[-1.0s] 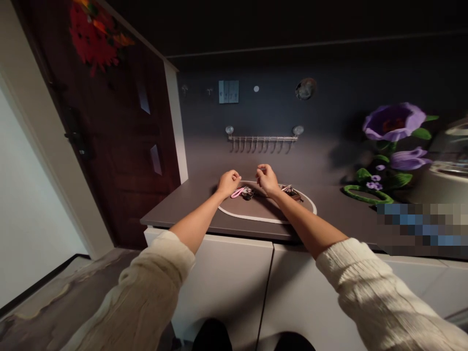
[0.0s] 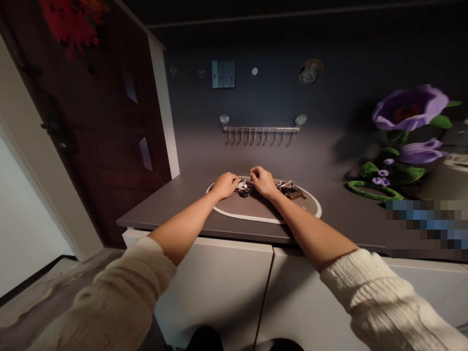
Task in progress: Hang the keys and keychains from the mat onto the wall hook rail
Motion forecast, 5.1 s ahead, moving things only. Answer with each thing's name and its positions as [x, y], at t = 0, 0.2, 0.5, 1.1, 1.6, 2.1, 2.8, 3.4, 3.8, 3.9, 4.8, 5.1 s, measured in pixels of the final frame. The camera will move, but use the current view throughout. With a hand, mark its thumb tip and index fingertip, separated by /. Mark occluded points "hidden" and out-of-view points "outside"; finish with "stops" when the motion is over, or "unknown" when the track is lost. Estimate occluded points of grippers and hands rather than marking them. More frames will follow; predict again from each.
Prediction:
pink loop keychain: [240, 185] [239, 183] [236, 178] [237, 175] [240, 174] [242, 173] [239, 185] [236, 180] [234, 177] [233, 170] [223, 148] [224, 151]
left hand: [238, 180]/[239, 184] [236, 175]/[238, 179] [234, 171]/[236, 173] [235, 168]/[236, 169] [235, 166]/[236, 166] [235, 167]/[236, 170] [243, 170]/[243, 173] [237, 168]/[238, 171] [230, 164]/[232, 167] [224, 163]/[226, 167] [214, 164]/[218, 167] [215, 163]/[218, 167]
right hand: [251, 174]/[248, 173] [251, 174]/[248, 173] [247, 174]/[246, 175] [240, 175]/[241, 174] [244, 170]/[243, 172] [250, 163]/[248, 166] [247, 164]/[246, 167] [243, 168]/[244, 171] [242, 164]/[245, 166] [241, 156]/[244, 159] [233, 139]/[232, 140] [233, 143]/[232, 143]

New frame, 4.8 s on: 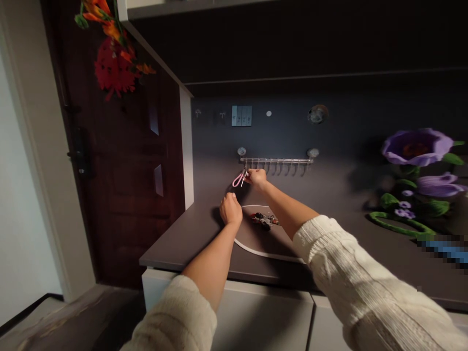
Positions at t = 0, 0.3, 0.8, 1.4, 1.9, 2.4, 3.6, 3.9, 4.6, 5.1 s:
left hand: [233, 195]/[236, 197] [233, 194]/[236, 197] [238, 195]/[239, 198] [248, 203]/[249, 206] [255, 211]/[256, 210] [256, 216]/[258, 215] [255, 204]/[257, 207] stops
right hand: [248, 170]/[248, 171] [248, 173]/[248, 174] [249, 178]/[251, 176] [267, 194]/[267, 192] [268, 211]/[266, 212] [266, 212]/[263, 212] [262, 211]/[261, 210] [264, 209]/[261, 209] [266, 205]/[263, 205] [267, 202]/[265, 204]

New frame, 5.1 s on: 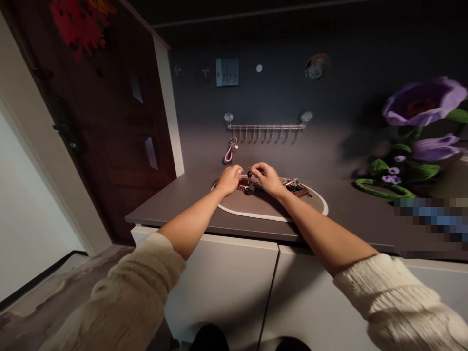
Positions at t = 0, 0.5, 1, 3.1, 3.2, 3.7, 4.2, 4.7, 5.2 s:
small black-headed key: [249, 175] [251, 172] [249, 146] [237, 147] stops
keychain with brown strap: [264, 186] [264, 186] [264, 186] [264, 186] [264, 186] [264, 186] [256, 185] stops
left hand: [240, 170]/[244, 172] [237, 171]/[239, 174] [235, 170]/[237, 174] [234, 171]/[237, 174] [235, 172]/[237, 174] [241, 179]/[243, 180] [248, 183]/[248, 185] [247, 183]/[248, 184] [245, 180]/[248, 181]
right hand: [252, 169]/[251, 170] [254, 166]/[254, 169] [252, 141]/[251, 143] [247, 142]/[247, 144] [250, 142]/[249, 144] [253, 170]/[252, 170] [256, 182]/[253, 181] [256, 182]/[255, 179] [256, 175]/[255, 172]

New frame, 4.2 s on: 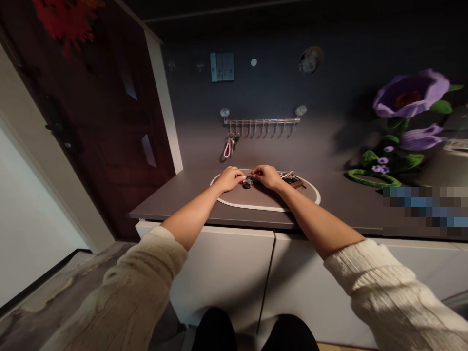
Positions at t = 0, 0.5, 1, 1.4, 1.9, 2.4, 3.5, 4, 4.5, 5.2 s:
keychain with brown strap: [253, 178] [254, 178] [251, 176] [249, 173] [248, 175] [245, 170] [248, 169] [248, 156] [244, 143] [240, 146]
left hand: [245, 177]/[245, 178] [244, 177]/[246, 178] [243, 174]/[245, 175] [244, 168]/[246, 166] [244, 167]/[245, 170] [241, 163]/[242, 164] [242, 164]/[244, 164] [237, 163]/[240, 164] [234, 162]/[237, 165] [232, 162]/[236, 165]
right hand: [253, 176]/[251, 175] [253, 175]/[252, 173] [253, 169]/[252, 166] [252, 165]/[250, 162] [250, 166]/[248, 163] [247, 166]/[248, 167] [256, 158]/[256, 160] [256, 142]/[257, 145] [250, 126]/[250, 131] [247, 131]/[248, 133]

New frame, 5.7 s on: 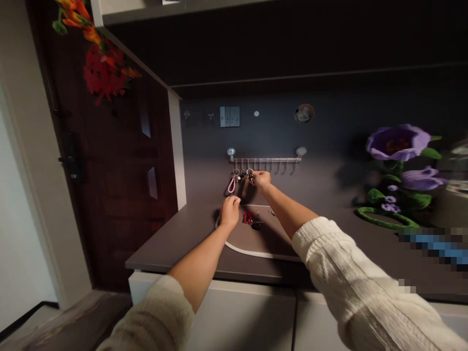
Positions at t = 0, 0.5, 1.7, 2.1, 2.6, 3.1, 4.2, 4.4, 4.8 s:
keys with black fob: [257, 224] [257, 224] [257, 224] [255, 224] [257, 219] [256, 218] [257, 179] [256, 176] [254, 175]
left hand: [237, 199]/[241, 202] [239, 200]/[242, 203] [250, 214]/[252, 216] [252, 214]/[253, 217] [253, 213]/[254, 215] [250, 209]/[252, 211] [246, 202]/[247, 207] stops
right hand: [250, 170]/[250, 174] [257, 172]/[257, 173] [260, 227]/[260, 226] [258, 223]/[259, 223] [258, 213]/[259, 214] [257, 213]/[258, 213] [256, 173]/[259, 176] [255, 169]/[258, 172] [254, 169]/[256, 169]

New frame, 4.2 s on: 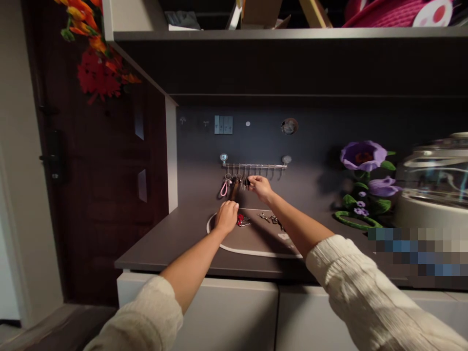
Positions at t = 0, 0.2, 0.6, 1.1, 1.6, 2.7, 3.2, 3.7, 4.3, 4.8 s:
red keychain with silver key: [241, 220] [241, 220] [241, 220] [241, 220] [241, 220] [241, 220] [239, 221] [239, 220] [240, 218] [240, 210]
left hand: [237, 204]/[237, 209] [237, 204]/[238, 209] [237, 204]/[238, 209] [236, 203]/[238, 209] [235, 203]/[237, 209] [236, 211]/[239, 214] [237, 219]/[242, 219] [237, 219]/[239, 221] [238, 211]/[240, 213] [238, 203]/[238, 204]
right hand: [246, 177]/[249, 181] [246, 173]/[248, 176] [245, 174]/[247, 174] [246, 174]/[248, 174] [247, 178]/[248, 178] [255, 207]/[256, 206] [251, 217]/[251, 219] [247, 217]/[250, 219] [246, 217]/[249, 219] [245, 217]/[246, 219]

